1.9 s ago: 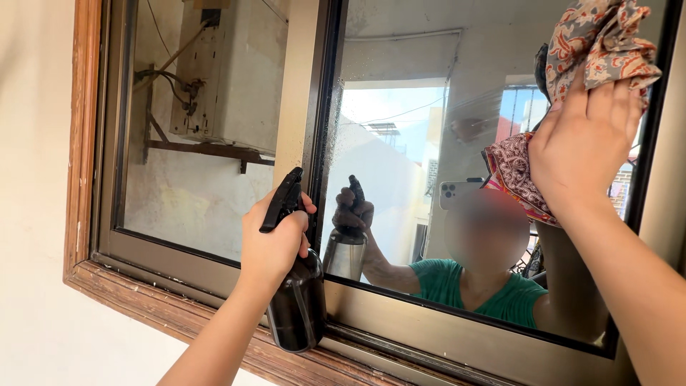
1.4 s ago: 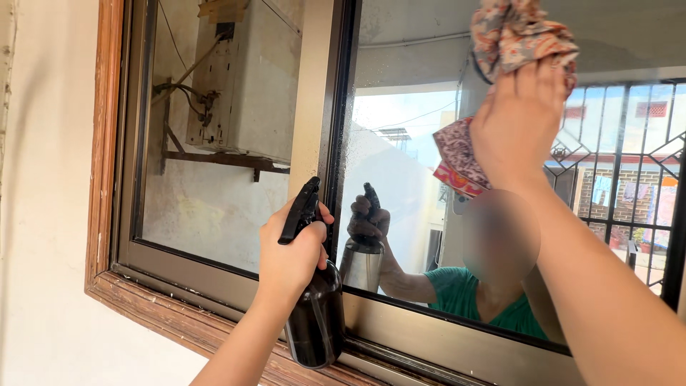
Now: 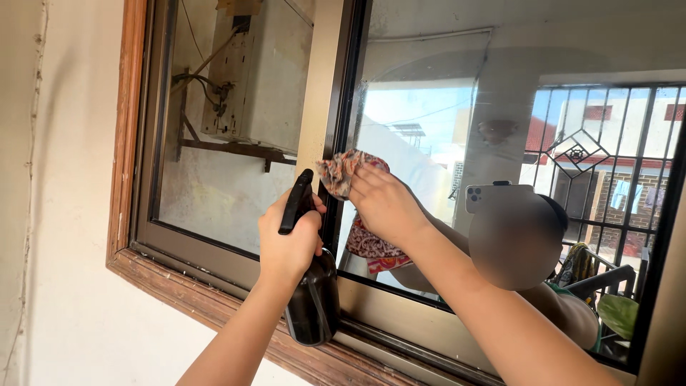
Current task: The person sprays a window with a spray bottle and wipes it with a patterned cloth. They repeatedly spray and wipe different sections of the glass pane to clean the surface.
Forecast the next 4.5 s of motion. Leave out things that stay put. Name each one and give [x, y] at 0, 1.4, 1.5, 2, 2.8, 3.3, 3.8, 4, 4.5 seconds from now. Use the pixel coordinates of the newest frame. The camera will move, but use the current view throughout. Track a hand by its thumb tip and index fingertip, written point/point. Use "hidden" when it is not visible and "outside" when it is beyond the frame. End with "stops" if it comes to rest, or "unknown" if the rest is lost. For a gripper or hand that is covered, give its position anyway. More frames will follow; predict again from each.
translucent spray bottle with black trigger: [310, 279] [247, 260] [248, 249] [261, 208] [253, 204] [270, 192] [266, 176] [261, 173] [253, 175]
red and orange patterned cloth: [362, 206] [295, 171] [297, 155] [316, 82] [327, 85] [309, 135] [315, 104] [319, 72] [326, 42]
left hand: [311, 214]/[319, 209] [253, 189]/[260, 189] [257, 177]/[262, 177] [272, 140]/[277, 141] [264, 136]/[270, 136] [284, 117]/[287, 121] [280, 107]/[284, 110] [275, 102]/[278, 106] [264, 108]/[269, 109]
right hand: [363, 201]/[357, 191] [295, 167]/[298, 146] [296, 152]/[298, 129] [318, 84]/[318, 54] [332, 87]/[331, 60] [313, 136]/[311, 112] [321, 102]/[317, 80] [324, 73]/[320, 50] [332, 41]/[327, 18]

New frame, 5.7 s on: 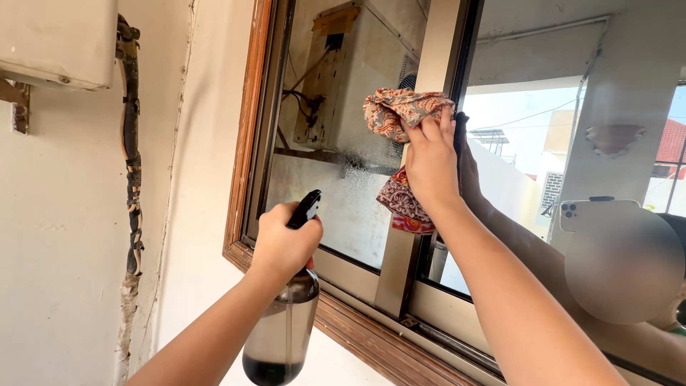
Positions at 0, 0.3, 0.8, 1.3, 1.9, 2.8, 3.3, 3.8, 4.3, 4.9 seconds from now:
translucent spray bottle with black trigger: [284, 306] [283, 290] [269, 286] [257, 300] [241, 304] [225, 278] [229, 277] [227, 295] [233, 319] [242, 320]
red and orange patterned cloth: [405, 145] [407, 145] [367, 168] [350, 222] [368, 239] [368, 164] [364, 145] [360, 173] [340, 217] [411, 192]
left hand: [315, 222]/[317, 232] [306, 207]/[313, 210] [290, 202]/[298, 202] [280, 211]/[291, 215] [265, 214]/[276, 218] [247, 199]/[255, 203] [255, 203]/[260, 207] [255, 220]/[262, 224] [260, 244]/[268, 247] [260, 233]/[268, 237]
right hand: [414, 142]/[405, 120] [393, 147]/[398, 126] [346, 172]/[357, 153] [331, 236]/[336, 222] [350, 252]/[358, 235] [358, 170]/[369, 145] [349, 149]/[350, 130] [343, 177]/[346, 164] [338, 229]/[338, 222] [419, 188]/[413, 172]

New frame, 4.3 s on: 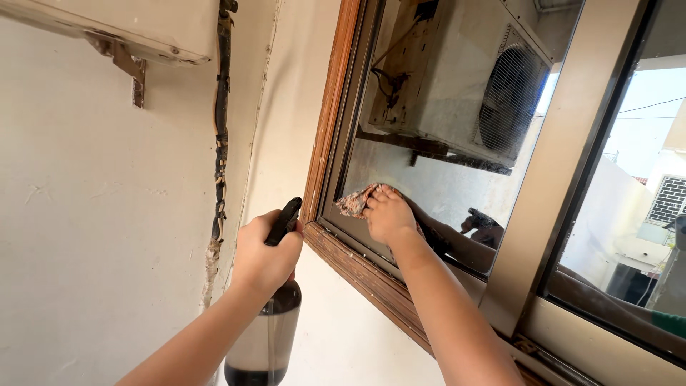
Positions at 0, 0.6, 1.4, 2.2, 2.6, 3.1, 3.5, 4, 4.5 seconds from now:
translucent spray bottle with black trigger: [267, 311] [276, 313] [240, 283] [282, 216] [288, 220] [277, 238] [279, 256] [283, 256] [265, 269]
red and orange patterned cloth: [372, 205] [454, 179] [439, 145] [426, 109] [405, 132] [390, 172] [397, 163] [423, 96] [413, 106]
left hand: [292, 234]/[301, 237] [293, 223]/[301, 227] [272, 187]/[276, 196] [302, 138]/[310, 143] [307, 146]/[312, 151] [295, 166]/[303, 169] [294, 186]/[304, 187] [300, 188]/[309, 190] [278, 204]/[289, 204]
right hand: [370, 217]/[371, 210] [464, 175]/[456, 157] [445, 144]/[440, 123] [405, 104]/[414, 85] [385, 127]/[389, 110] [375, 173]/[372, 167] [395, 156]/[395, 146] [417, 92]/[421, 72] [394, 99]/[396, 82]

